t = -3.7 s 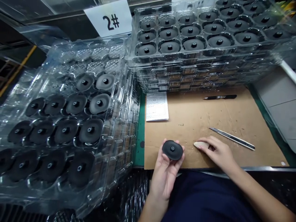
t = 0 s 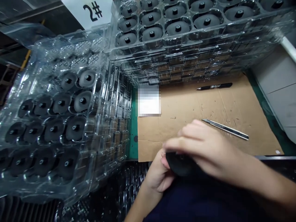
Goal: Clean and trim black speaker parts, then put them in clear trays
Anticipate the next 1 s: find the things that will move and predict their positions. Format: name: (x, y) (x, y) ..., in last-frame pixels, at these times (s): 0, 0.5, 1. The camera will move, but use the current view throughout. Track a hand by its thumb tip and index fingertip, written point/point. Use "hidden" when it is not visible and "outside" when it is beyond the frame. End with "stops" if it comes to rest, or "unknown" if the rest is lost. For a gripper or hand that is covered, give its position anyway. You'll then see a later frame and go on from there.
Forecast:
small off-white eraser: hidden (195, 135) (176, 157)
right hand: (183, 153)/(170, 151) (197, 140)/(189, 134) (189, 162)/(176, 160)

